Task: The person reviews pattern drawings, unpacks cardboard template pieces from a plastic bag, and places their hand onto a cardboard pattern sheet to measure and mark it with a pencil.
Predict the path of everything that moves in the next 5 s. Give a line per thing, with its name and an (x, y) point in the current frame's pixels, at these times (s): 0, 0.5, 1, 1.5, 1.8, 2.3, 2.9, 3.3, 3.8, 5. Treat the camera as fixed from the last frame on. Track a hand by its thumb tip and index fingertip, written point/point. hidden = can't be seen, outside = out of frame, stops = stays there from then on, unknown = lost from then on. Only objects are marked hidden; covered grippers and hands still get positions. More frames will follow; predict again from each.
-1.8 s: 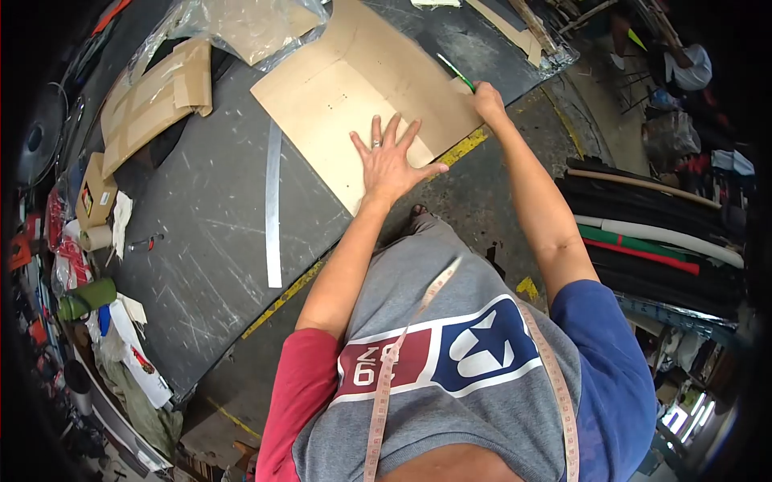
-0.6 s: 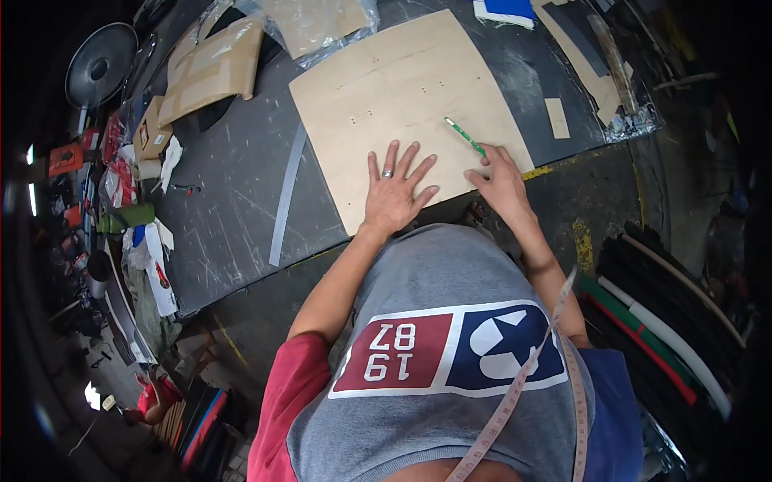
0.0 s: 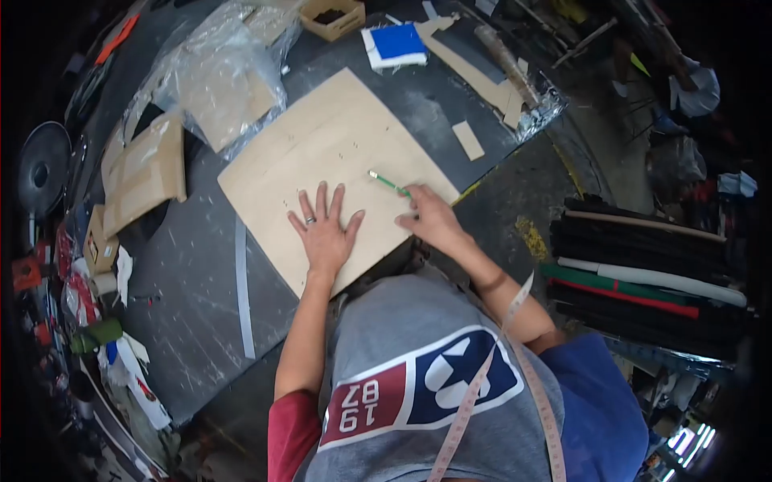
green pencil: (391, 183) (390, 193) (411, 157) outside outside outside (431, 8) outside outside outside
left hand: (363, 216)/(341, 188) (322, 160)/(293, 143) (312, 145)/(285, 134) stops
right hand: (403, 220)/(407, 194) (409, 212)/(405, 193) (412, 174)/(405, 168) outside outside outside (398, 16)/(399, 17) (408, 6)/(408, 10) (412, 2)/(411, 4) (403, 2)/(402, 4)

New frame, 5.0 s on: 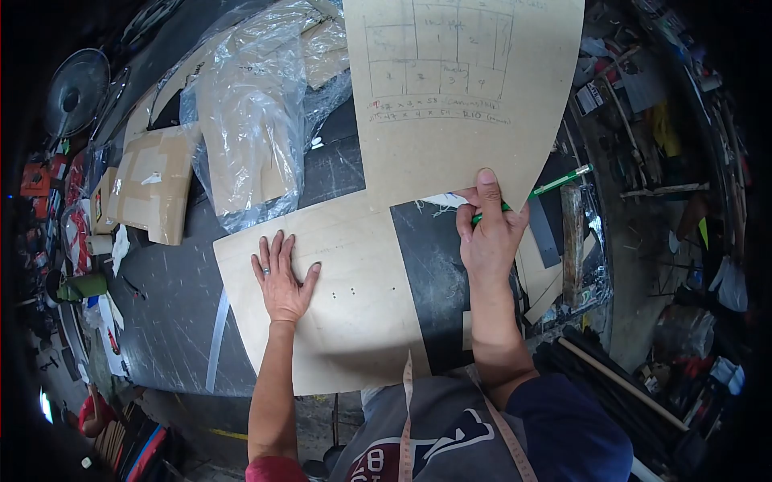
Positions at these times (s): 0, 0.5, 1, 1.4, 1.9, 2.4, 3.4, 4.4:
green pencil: (549, 187) (546, 188) (547, 186) (549, 189) (554, 196) (542, 201) (487, 287) (481, 299)
cardboard sheet with layout drawing: (458, 78) (454, 83) (467, 80) (493, 90) (509, 95) (489, 135) (492, 143) (492, 143)
right hand: (485, 170)/(485, 164) (483, 174)/(483, 171) (488, 174)/(490, 168) (500, 176)/(505, 166) (513, 181)/(512, 174) (515, 205)/(513, 197) (471, 323)/(496, 297) (460, 326)/(484, 314)

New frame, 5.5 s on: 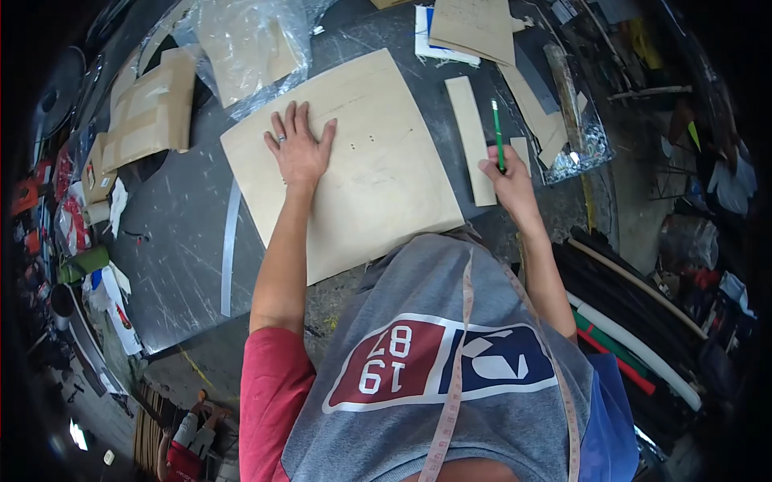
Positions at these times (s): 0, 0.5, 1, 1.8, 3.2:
green pencil: (498, 136) (469, 150) (486, 144) (512, 143) (533, 148)
long narrow cardboard strip: (470, 141) (450, 157) (462, 150) (486, 148) (488, 148)
right hand: (480, 162)/(487, 155) (463, 174)/(471, 170) (474, 172)/(481, 168) (502, 166)/(510, 162) (535, 171)/(544, 160)

